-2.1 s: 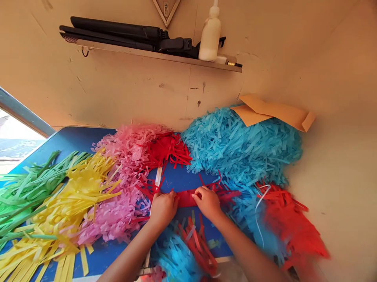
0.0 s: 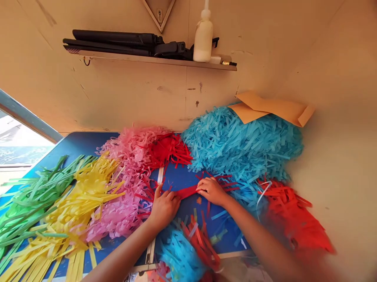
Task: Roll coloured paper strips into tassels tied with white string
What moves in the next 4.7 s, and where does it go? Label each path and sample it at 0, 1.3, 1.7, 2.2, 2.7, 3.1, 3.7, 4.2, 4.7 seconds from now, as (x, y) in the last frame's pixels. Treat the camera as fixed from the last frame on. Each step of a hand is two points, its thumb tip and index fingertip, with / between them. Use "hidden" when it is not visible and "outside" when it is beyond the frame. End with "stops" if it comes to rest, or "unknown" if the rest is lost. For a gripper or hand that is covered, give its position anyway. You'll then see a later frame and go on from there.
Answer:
left hand: (179, 198)/(181, 199) (179, 195)/(182, 197) (181, 191)/(181, 194) (176, 189)/(177, 191) (176, 188)/(176, 191) (182, 191)/(184, 192) (182, 188)/(184, 188) (177, 192)/(179, 193) (179, 189)/(183, 189)
right hand: (197, 193)/(196, 192) (191, 194)/(192, 195) (189, 190)/(190, 190) (196, 187)/(197, 188) (197, 183)/(199, 185) (190, 188)/(191, 191) (188, 186)/(189, 187) (195, 188)/(196, 190) (197, 185)/(198, 187)

